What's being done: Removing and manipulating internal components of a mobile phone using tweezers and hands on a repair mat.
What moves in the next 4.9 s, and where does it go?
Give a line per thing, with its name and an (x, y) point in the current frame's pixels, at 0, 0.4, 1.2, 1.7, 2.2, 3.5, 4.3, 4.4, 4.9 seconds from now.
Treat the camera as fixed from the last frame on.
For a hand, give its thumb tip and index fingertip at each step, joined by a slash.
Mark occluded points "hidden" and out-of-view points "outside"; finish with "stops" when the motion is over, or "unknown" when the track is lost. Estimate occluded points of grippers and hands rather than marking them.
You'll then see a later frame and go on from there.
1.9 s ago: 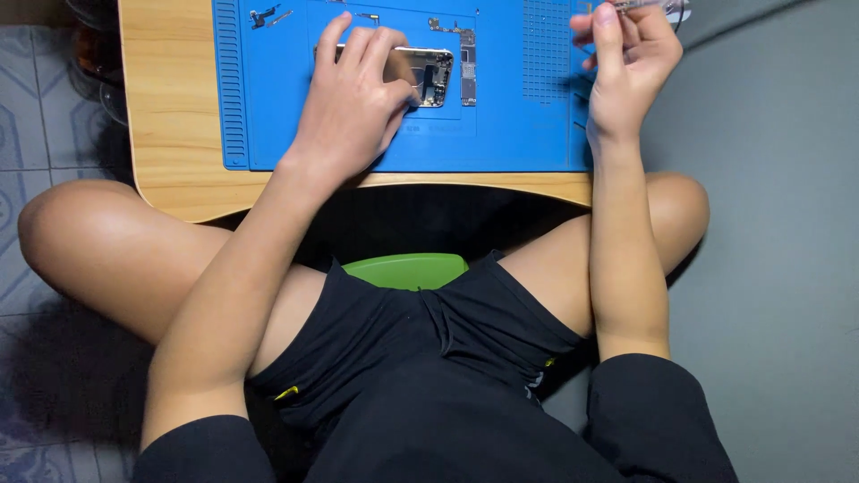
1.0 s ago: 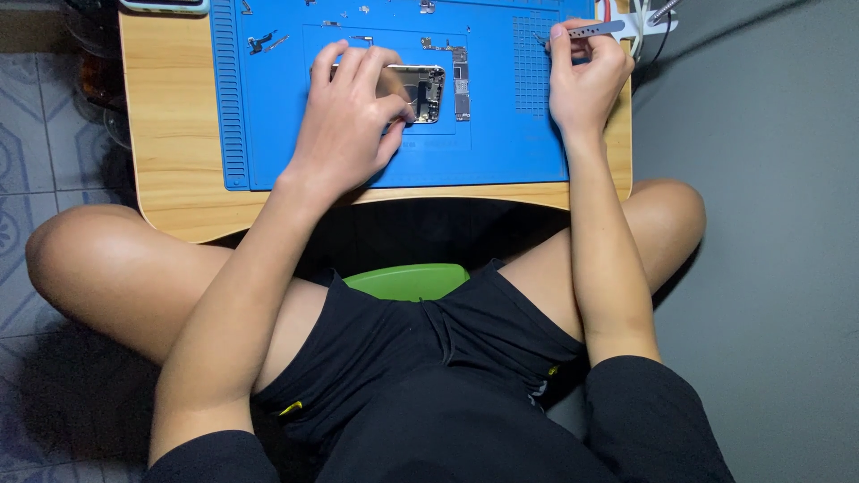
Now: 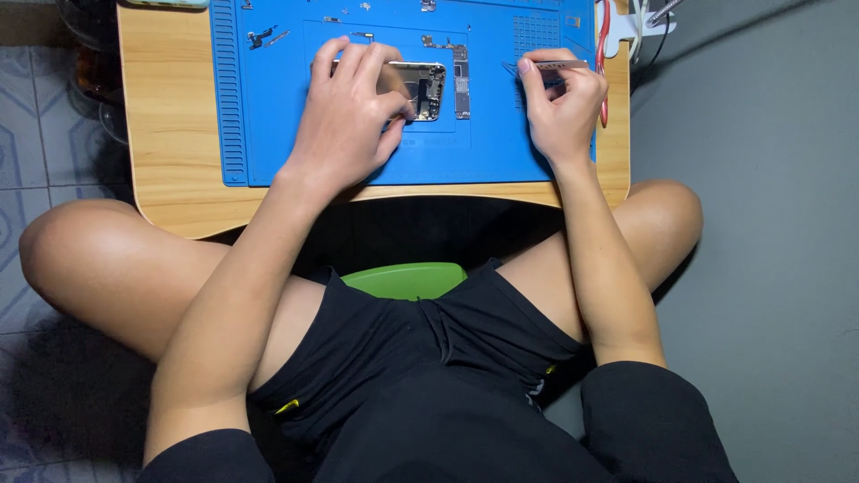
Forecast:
metal tweezers: (550, 64) (555, 63) (551, 64) (537, 76) (549, 66) (522, 107) (465, 132) stops
right hand: (526, 59)/(523, 69) (530, 57)/(526, 67) (528, 59)/(524, 66) (516, 67)/(514, 66) (525, 58)/(523, 78) (488, 95)/(487, 91) (439, 128)/(438, 124) stops

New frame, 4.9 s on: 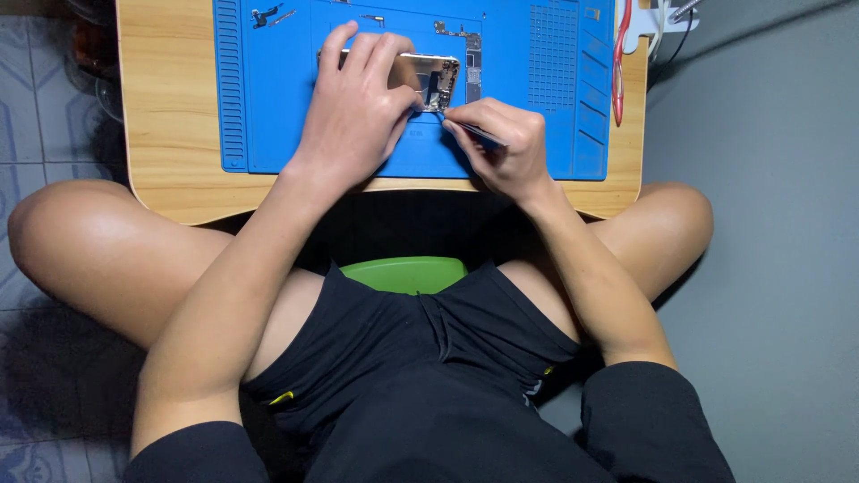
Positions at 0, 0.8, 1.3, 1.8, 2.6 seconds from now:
metal tweezers: (474, 130) (480, 120) (477, 121) (478, 121) (600, 13)
right hand: (446, 124)/(445, 120) (451, 116)/(452, 113) (449, 117)/(450, 115) (451, 117)/(450, 116) (607, 29)/(603, 5)

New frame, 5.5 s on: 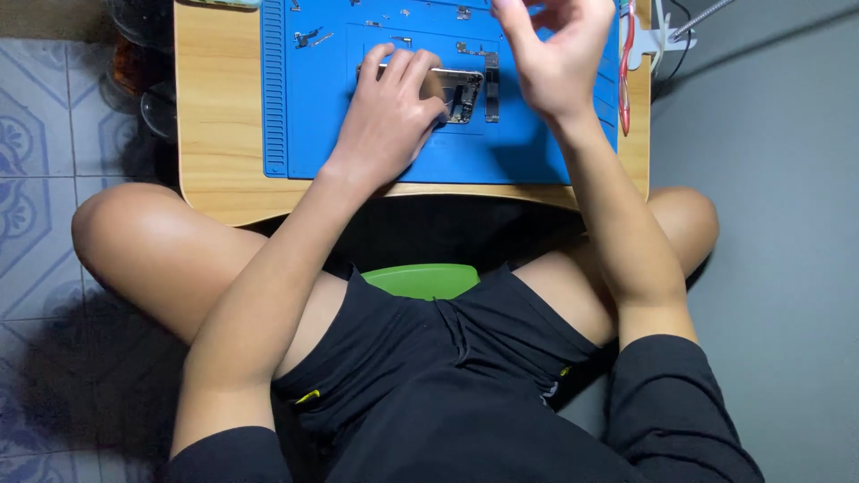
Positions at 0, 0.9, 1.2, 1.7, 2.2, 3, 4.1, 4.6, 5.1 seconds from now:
small blue screwdriver: (498, 7) (479, 111) (488, 87) (484, 88) (490, 85) (491, 84) (482, 89) (480, 89) (471, 74)
left hand: (437, 109)/(436, 113) (439, 101)/(435, 111) (441, 101)/(436, 112) (441, 101)/(437, 111) (448, 124)/(436, 110) (451, 122)/(435, 110) (447, 110)/(434, 112) stops
right hand: (513, 1)/outside (462, 114)/(480, 90) (473, 99)/(502, 77) (468, 99)/(497, 78) (471, 96)/(507, 75) (472, 94)/(507, 73) (466, 99)/(495, 78) (466, 100)/(492, 79) (464, 74)/(473, 64)

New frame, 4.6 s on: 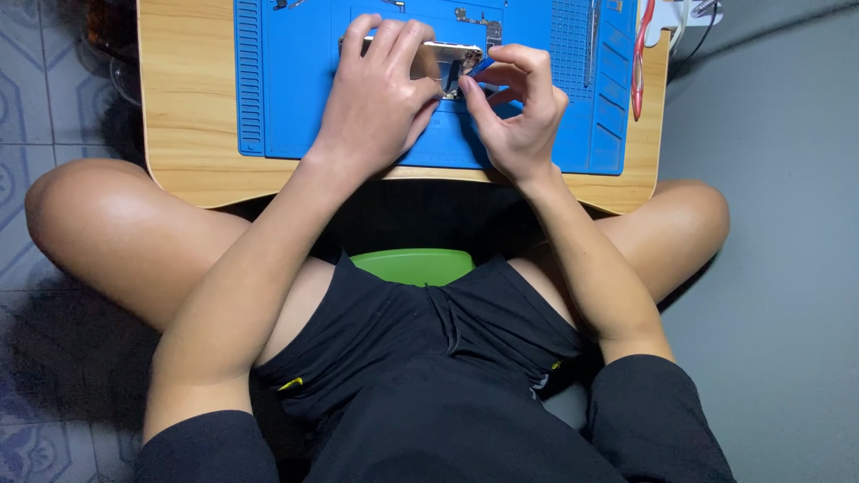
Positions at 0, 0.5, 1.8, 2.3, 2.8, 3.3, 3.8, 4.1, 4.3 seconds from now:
small blue screwdriver: (479, 67) (469, 49) (456, 40) (454, 50) (454, 48) (458, 50) (455, 50) stops
right hand: (464, 78)/(493, 55) (461, 49)/(471, 37) (450, 28)/(461, 26) (455, 30)/(459, 22) (455, 30)/(460, 22) (458, 27)/(470, 21) (454, 24)/(462, 19) (447, 26)/(463, 22) (444, 26)/(462, 21)

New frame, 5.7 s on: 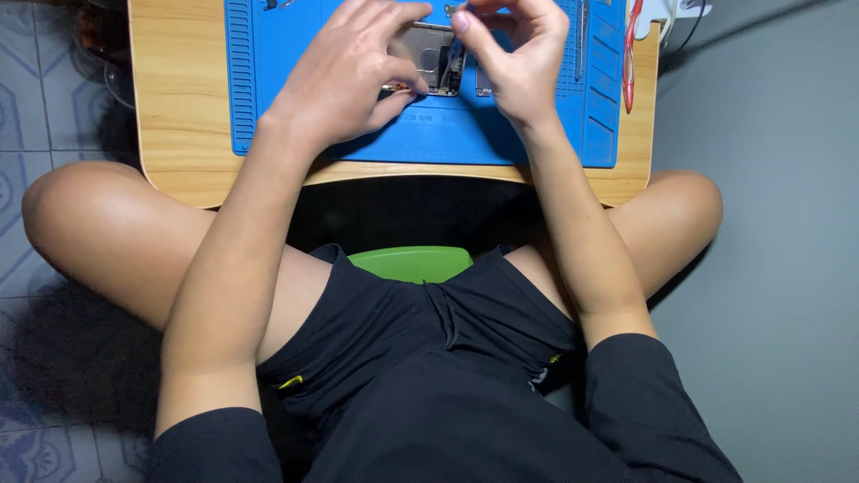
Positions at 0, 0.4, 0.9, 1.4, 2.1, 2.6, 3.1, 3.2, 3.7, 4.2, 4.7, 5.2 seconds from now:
opened phone housing: (413, 54) (412, 50) (415, 57) (408, 60) (414, 54) (395, 58) (406, 57) (405, 59) (405, 59) (405, 57) (427, 63) (429, 66)
small blue screwdriver: (456, 43) hidden hidden hidden hidden hidden (500, 8) outside outside outside hidden hidden
left hand: (414, 88)/(423, 91) (416, 91)/(418, 86) (410, 87)/(408, 84) (413, 87)/(413, 71) (411, 93)/(409, 83) (373, 92)/(384, 76) (406, 97)/(411, 85) (407, 95)/(413, 88) (408, 90)/(413, 93) (413, 91)/(413, 88) (410, 85)/(416, 84) (400, 74)/(405, 86)
right hand: (461, 14)/(472, 6) (520, 42)/(493, 39) (432, 91)/(443, 89) (433, 82)/(446, 83) (442, 102)/(438, 87) (496, 57)/(474, 33) (483, 6)/outside outside outside outside outside (589, 17)/outside

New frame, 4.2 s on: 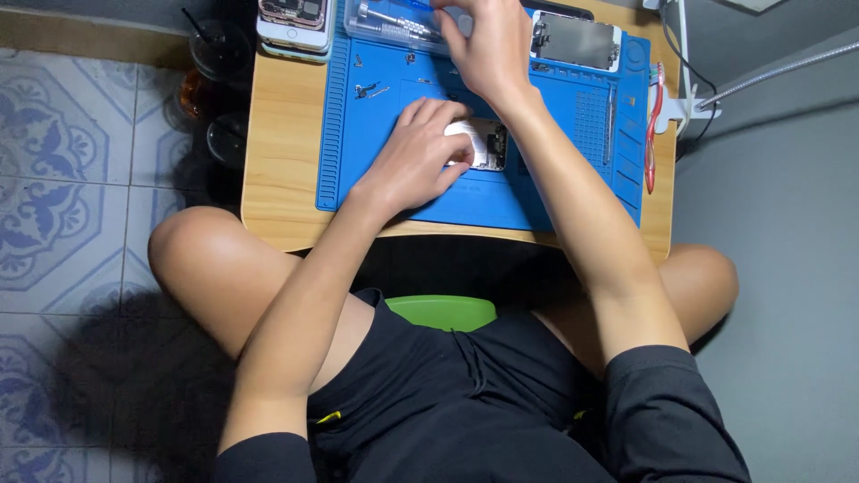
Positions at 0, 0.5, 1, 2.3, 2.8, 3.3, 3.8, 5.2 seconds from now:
opened phone housing: (460, 137) (478, 143) (480, 146) (480, 142) (481, 141) (481, 140) (482, 141) (479, 148)
metal tweezers: (609, 125) (609, 125) hidden (650, 112) (644, 115) (639, 114) (637, 104) (537, 159)
left hand: (464, 164)/(464, 161) (462, 159)/(468, 158) (456, 151)/(459, 160) (461, 155)/(468, 161) (462, 155)/(469, 160) (462, 154)/(467, 160) (460, 155)/(465, 162) (465, 146)/(454, 167)
right hand: (445, 10)/(443, 6) (615, 101)/(616, 97) (614, 114)/(615, 100) (624, 111)/(619, 113) (619, 112)/(617, 113) (617, 111)/(615, 114) (614, 103)/(615, 111) (512, 156)/(508, 163)

